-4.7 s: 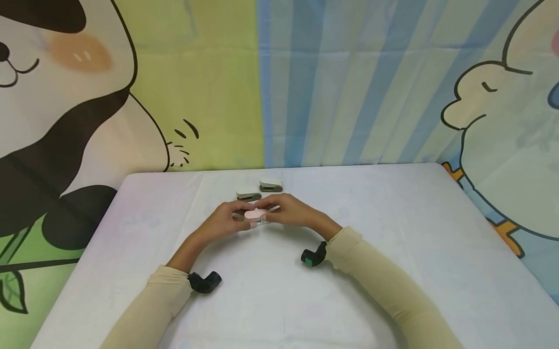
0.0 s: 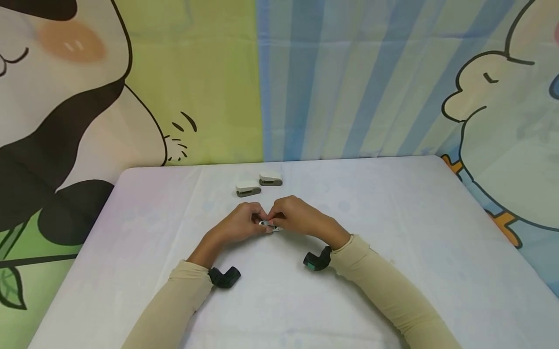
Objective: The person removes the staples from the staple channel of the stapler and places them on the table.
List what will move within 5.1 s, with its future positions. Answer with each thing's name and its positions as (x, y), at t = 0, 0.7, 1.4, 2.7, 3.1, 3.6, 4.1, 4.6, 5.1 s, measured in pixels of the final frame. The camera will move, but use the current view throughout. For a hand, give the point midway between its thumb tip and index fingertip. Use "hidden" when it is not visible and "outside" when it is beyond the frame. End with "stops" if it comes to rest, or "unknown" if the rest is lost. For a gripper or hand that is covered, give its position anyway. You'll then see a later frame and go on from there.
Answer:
small strip of staples: hidden hidden hidden (292, 191) (305, 185) (307, 178) stops
right hand: (267, 223) (268, 225) (267, 224) (293, 191) (304, 184) (308, 175) (304, 178) (310, 178) (290, 212)

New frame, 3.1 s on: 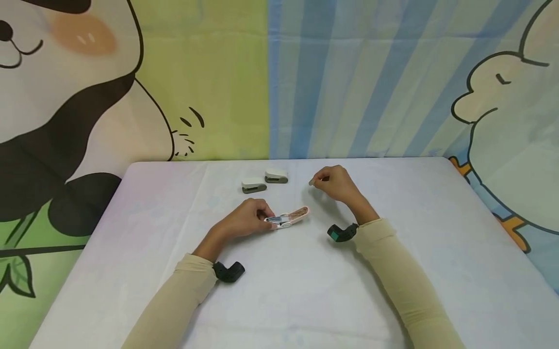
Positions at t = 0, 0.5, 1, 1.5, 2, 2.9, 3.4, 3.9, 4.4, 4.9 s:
pink mini stapler: (287, 219) (286, 219) (286, 219) (286, 219) (286, 219) (322, 206) (347, 181) (346, 178) stops
left hand: (271, 224) (271, 224) (271, 224) (271, 224) (271, 225) (306, 214) (330, 187) (327, 183) (319, 171) (275, 172)
right hand: (311, 183) (314, 174) (310, 176) (315, 177) (296, 210) (334, 198) (362, 176) (358, 174) (357, 165) (314, 163)

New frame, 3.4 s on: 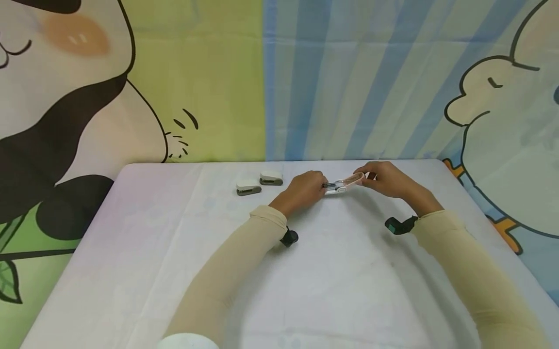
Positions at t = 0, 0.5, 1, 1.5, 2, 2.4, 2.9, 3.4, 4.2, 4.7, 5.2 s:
white and olive mini stapler: (248, 188) (248, 188) (248, 188) (248, 188) (247, 185) (248, 188) (259, 197) (275, 207) (284, 212) (278, 221) (277, 221)
left hand: (325, 190) (322, 185) (315, 173) (270, 174) (243, 191) (248, 195) (258, 202) (263, 211) (268, 219) (277, 227) (277, 227)
right hand: (356, 179) (353, 176) (352, 167) (309, 166) (245, 186) (245, 188) (260, 197) (276, 200) (293, 205) (279, 222) (276, 223)

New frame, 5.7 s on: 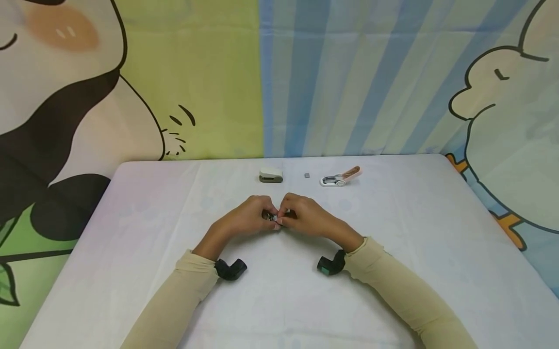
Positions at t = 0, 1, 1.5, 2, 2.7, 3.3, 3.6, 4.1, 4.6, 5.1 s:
white and olive mini stapler: (274, 219) (279, 221) (285, 220) (281, 221) (280, 222) (281, 224) (281, 223) (285, 221) (297, 233) (326, 214)
small strip of staples: hidden (280, 208) (300, 191) (303, 183) stops
left hand: (277, 225) (275, 227) (274, 227) (274, 228) (273, 227) (273, 228) (274, 228) (275, 228) (286, 239) (314, 218)
right hand: (277, 221) (283, 210) (301, 193) (305, 183) (304, 184) (304, 182) (293, 197) (298, 219) (312, 227) (340, 211)

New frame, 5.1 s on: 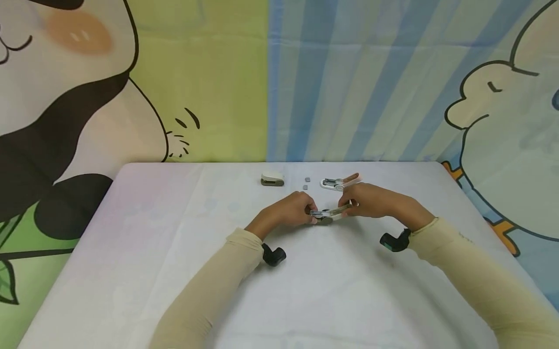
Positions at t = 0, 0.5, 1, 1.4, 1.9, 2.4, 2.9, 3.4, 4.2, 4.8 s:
white and olive mini stapler: (329, 214) (336, 200) (337, 199) (337, 197) (334, 198) (341, 202) stops
white and olive mini stapler: (273, 179) (273, 179) (273, 179) (273, 179) (273, 179) (273, 179) (273, 179) (272, 178) (276, 198) (279, 221)
left hand: (314, 221) (325, 205) (329, 203) (328, 204) (328, 200) (284, 183) (260, 176) (265, 180) (268, 205) (273, 226)
right hand: (340, 214) (348, 199) (350, 198) (351, 197) (342, 185) (304, 179) (282, 177) (275, 180) (279, 202) (286, 226)

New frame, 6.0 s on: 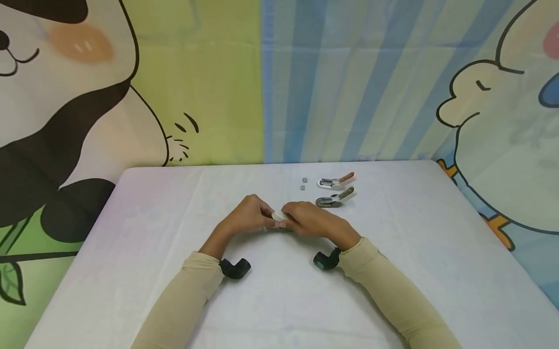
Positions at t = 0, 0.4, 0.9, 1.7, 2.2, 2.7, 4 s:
white and olive mini stapler: (279, 218) (285, 222) (288, 222) (292, 225) (283, 227) (281, 227) (288, 226)
small strip of staples: hidden hidden hidden hidden hidden (279, 223) (285, 211)
right hand: (282, 223) (286, 224) (292, 222) (293, 214) (281, 226) (281, 227) (286, 214)

